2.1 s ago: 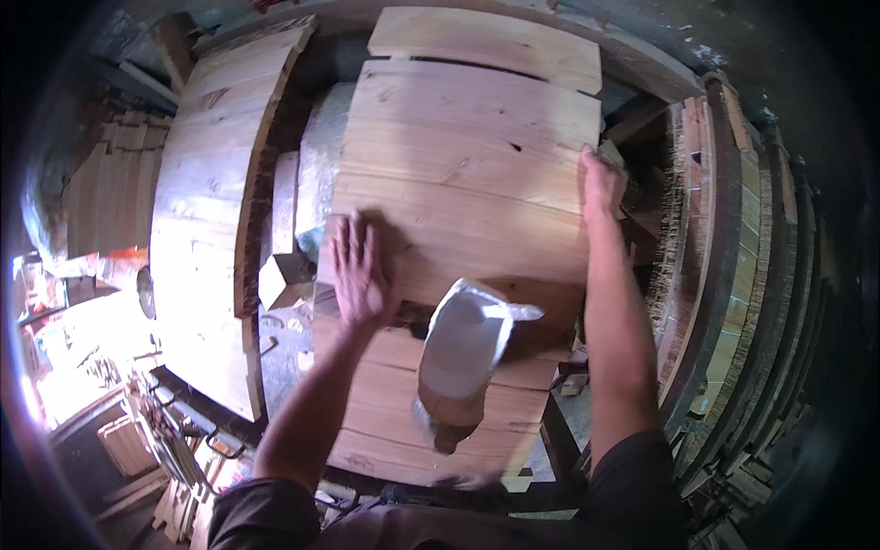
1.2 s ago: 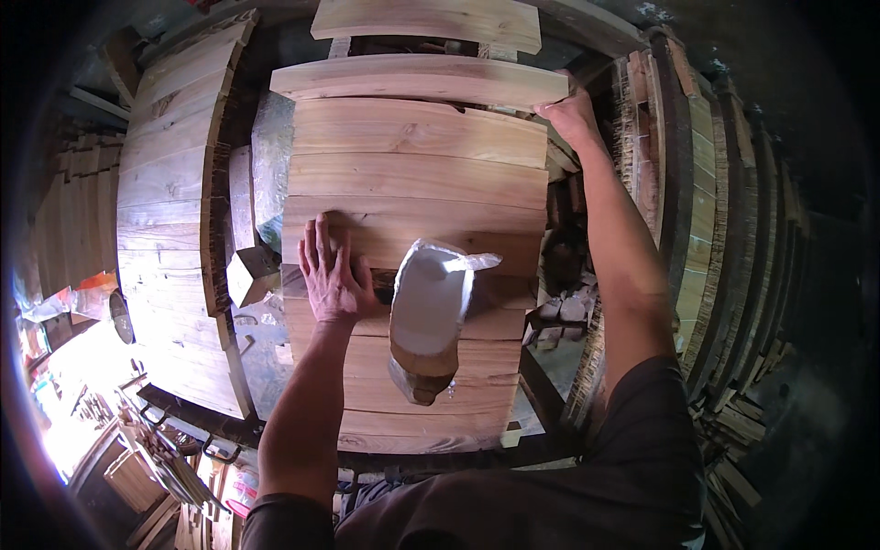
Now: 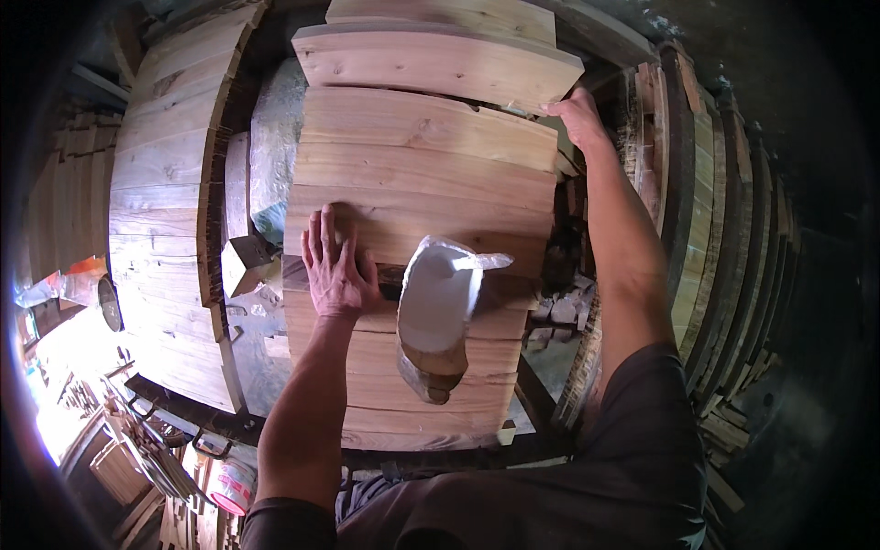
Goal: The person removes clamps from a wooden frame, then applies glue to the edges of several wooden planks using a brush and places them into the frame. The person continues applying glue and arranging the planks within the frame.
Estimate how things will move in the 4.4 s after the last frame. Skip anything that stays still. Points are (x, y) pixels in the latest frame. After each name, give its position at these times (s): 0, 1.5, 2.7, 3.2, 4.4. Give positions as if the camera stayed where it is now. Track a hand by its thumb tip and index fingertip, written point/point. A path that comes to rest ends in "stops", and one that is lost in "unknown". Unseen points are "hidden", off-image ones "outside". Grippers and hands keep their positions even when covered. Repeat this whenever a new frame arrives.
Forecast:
glue brush: (484, 261) (475, 272) (517, 282) (521, 292) (407, 41)
right hand: (541, 101)/(544, 84) (501, 285)/(482, 275) (568, 265)/(557, 270) (571, 282)/(561, 283) (431, 30)/(425, 25)

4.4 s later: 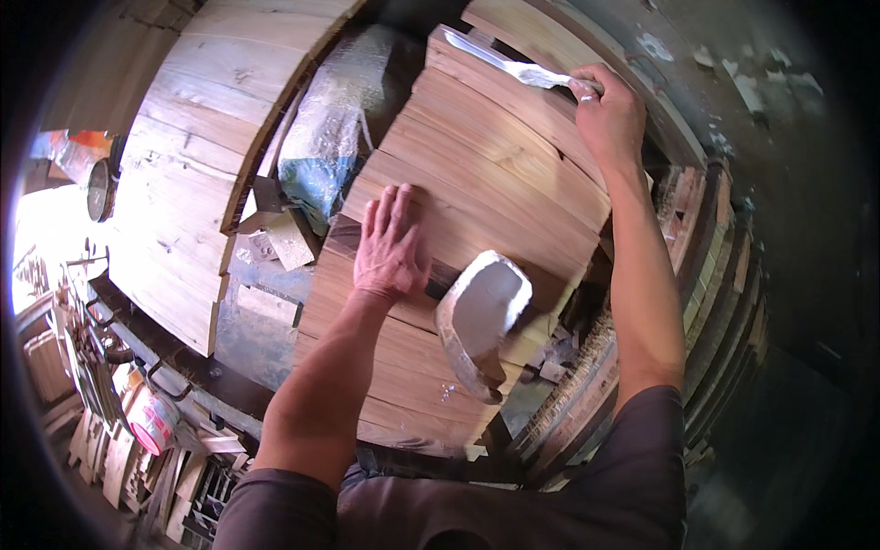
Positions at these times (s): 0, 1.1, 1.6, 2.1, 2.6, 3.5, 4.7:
glue brush: (547, 78) (656, 182) (498, 39) (553, 83) (667, 181) (539, 67) (502, 315)
right hand: (577, 84)/(574, 76) (670, 179)/(674, 178) (528, 28)/(533, 38) (582, 87)/(588, 88) (682, 177)/(685, 178) (571, 75)/(575, 73) (540, 316)/(538, 305)

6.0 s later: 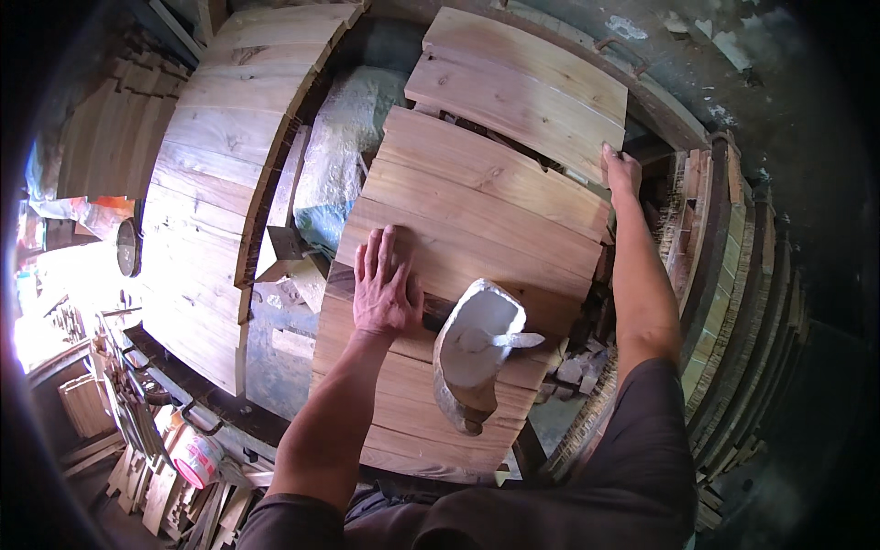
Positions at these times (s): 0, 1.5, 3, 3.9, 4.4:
wide wooden plank: (512, 113) (502, 120) (513, 108) (530, 120) (533, 116)
left hand: (413, 283)/(409, 250) (423, 275)/(417, 239) (451, 74)/(444, 45) (478, 83)/(468, 43) (408, 224)/(396, 175)
right hand: (604, 145)/(608, 154) (409, 423)/(407, 410) (368, 352)/(387, 329) stops

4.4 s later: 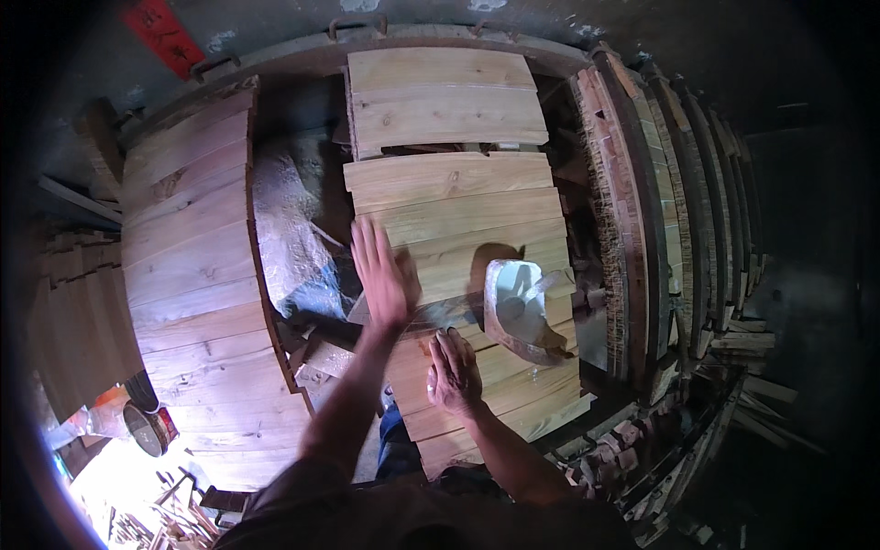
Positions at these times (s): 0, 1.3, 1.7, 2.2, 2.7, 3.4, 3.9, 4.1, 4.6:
narrow wooden plank: (447, 162) (447, 162) (443, 162) (461, 172) (493, 199) stops
glue brush: (542, 285) (542, 285) (542, 285) (542, 285) (542, 285) (538, 301) (542, 268) (559, 267) (566, 269)
left hand: (406, 256)/(377, 223) (427, 339)/(410, 320) (430, 349)/(414, 329) (426, 349)/(412, 328) (425, 346)/(413, 325) stops
right hand: (432, 370)/(436, 341) (568, 227)/(565, 218) (524, 156)/(523, 153) (554, 194)/(546, 171) (580, 200)/(579, 175) (549, 294)/(543, 289) (571, 254)/(561, 254) (590, 253)/(580, 249) (604, 253)/(593, 254)

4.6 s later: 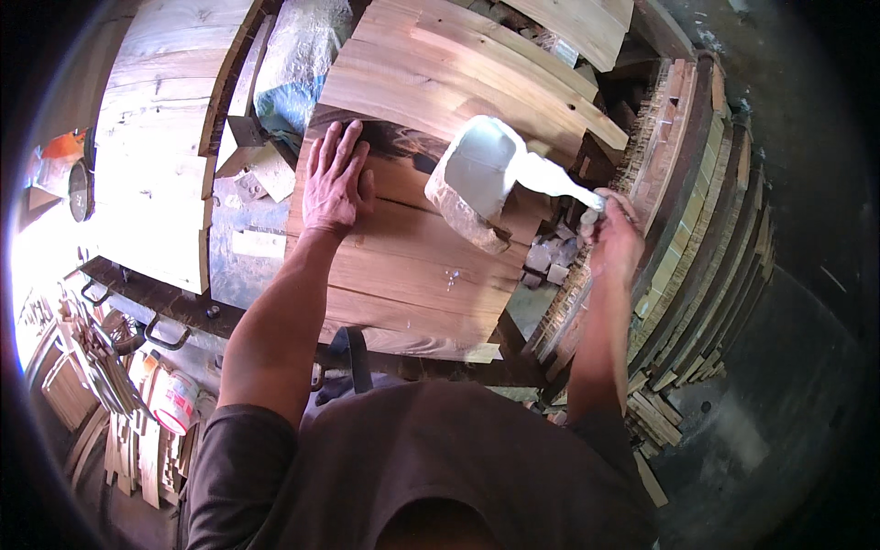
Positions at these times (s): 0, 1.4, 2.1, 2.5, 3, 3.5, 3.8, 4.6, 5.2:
glue brush: (558, 183) (585, 105) (612, 129) (495, 41) (484, 33) (458, 19) (564, 88) (582, 106) (648, 166)
right hand: (609, 194)/(597, 188) (614, 118)/(614, 115) (635, 144)/(635, 134) (517, 44)/(513, 36) (519, 36)/(521, 30) (499, 16)/(502, 15) (597, 93)/(602, 95) (599, 129)/(603, 123) (652, 199)/(655, 181)

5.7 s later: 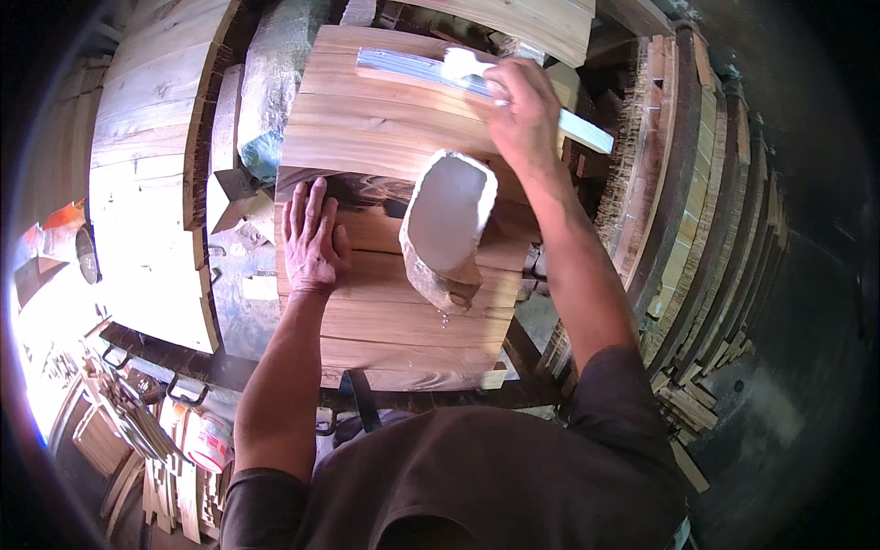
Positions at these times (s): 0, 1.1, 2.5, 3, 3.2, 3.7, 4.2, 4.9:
narrow wooden plank: (474, 89) (474, 89) (485, 89) (465, 101) (460, 87) (460, 37) (464, 32) (451, 24)
glue brush: (473, 66) (394, 61) (484, 219) stops
right hand: (496, 89)/(488, 79) (424, 80)/(420, 70) (592, 150)/(605, 132) (608, 144)/(618, 133) (590, 133)/(603, 117) (583, 78)/(578, 81) (579, 73)/(583, 82) (513, 55)/(557, 20)

